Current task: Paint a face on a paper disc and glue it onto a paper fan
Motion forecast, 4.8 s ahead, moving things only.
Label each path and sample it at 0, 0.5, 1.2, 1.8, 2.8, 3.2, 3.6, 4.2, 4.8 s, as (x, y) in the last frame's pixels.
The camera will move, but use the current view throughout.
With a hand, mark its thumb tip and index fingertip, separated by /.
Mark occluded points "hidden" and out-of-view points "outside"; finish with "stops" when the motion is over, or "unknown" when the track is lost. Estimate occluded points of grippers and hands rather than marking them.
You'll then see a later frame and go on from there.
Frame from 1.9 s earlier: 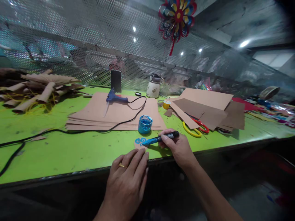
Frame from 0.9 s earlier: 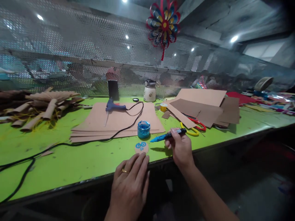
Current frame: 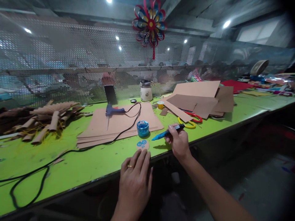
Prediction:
black marker with blue paint-covered tip: (168, 133) (158, 138) stops
right hand: (168, 125)/(169, 130) (156, 134)/(158, 136) (153, 136)/(154, 138) (155, 135)/(157, 137) (154, 136)/(155, 138) (155, 135)/(156, 136) (156, 133)/(158, 135) (155, 135)/(157, 137) (155, 134)/(157, 137)

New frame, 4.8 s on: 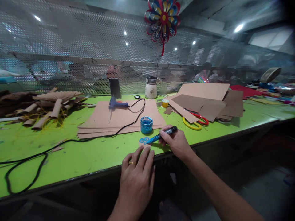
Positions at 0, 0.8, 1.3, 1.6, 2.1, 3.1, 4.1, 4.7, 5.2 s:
black marker with blue paint-covered tip: (162, 136) (162, 136) (162, 136) (164, 134) (169, 131) (160, 113) (153, 114) (166, 131) (163, 135)
right hand: (160, 131)/(161, 135) (160, 131)/(162, 135) (160, 132)/(162, 135) (162, 130)/(164, 133) (169, 125)/(170, 131) (159, 109)/(160, 112) (148, 115)/(150, 119) (168, 126)/(168, 127) (161, 133)/(162, 134)

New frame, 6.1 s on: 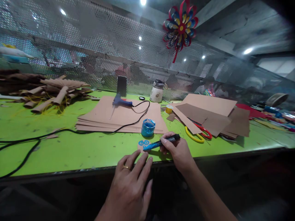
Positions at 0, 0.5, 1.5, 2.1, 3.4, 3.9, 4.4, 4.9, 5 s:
black marker with blue paint-covered tip: (162, 142) (169, 138) (167, 138) (161, 141) (160, 143) stops
left hand: (151, 178)/(154, 160) (145, 175)/(152, 158) (138, 166)/(142, 150) stops
right hand: (160, 139)/(162, 142) (170, 134)/(170, 136) (166, 135)/(167, 137) (160, 137)/(162, 140) (158, 140)/(160, 142) stops

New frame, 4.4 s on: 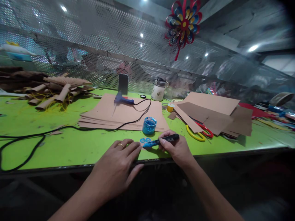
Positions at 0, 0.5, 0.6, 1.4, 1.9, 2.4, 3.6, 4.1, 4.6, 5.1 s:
black marker with blue paint-covered tip: (161, 141) (161, 141) (161, 142) (161, 142) (161, 141) (163, 141) (162, 144) (166, 140) (172, 139) (170, 141)
right hand: (160, 140)/(160, 141) (159, 140)/(160, 141) (160, 140)/(160, 141) (160, 140)/(161, 141) (159, 141)/(159, 141) (162, 142)/(161, 139) (162, 146)/(160, 144) (165, 140)/(165, 139) (173, 135)/(170, 137) (173, 134)/(170, 139)

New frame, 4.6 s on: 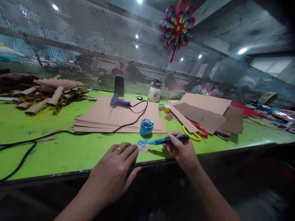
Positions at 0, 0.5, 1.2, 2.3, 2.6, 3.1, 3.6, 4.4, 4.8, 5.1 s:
black marker with blue paint-covered tip: (169, 140) (167, 142) (168, 147) (170, 143) (167, 145) (166, 145) (166, 146) stops
left hand: (137, 165)/(142, 150) (137, 165)/(141, 149) (138, 165)/(141, 150) (148, 171)/(148, 150) (149, 171)/(147, 151) (148, 169)/(147, 151) (147, 168)/(147, 151) stops
right hand: (170, 136)/(167, 138) (170, 136)/(168, 141) (165, 142)/(167, 147) (172, 139)/(169, 142) (168, 139)/(167, 144) (165, 140)/(165, 144) (165, 141)/(165, 144) (164, 144)/(165, 146) stops

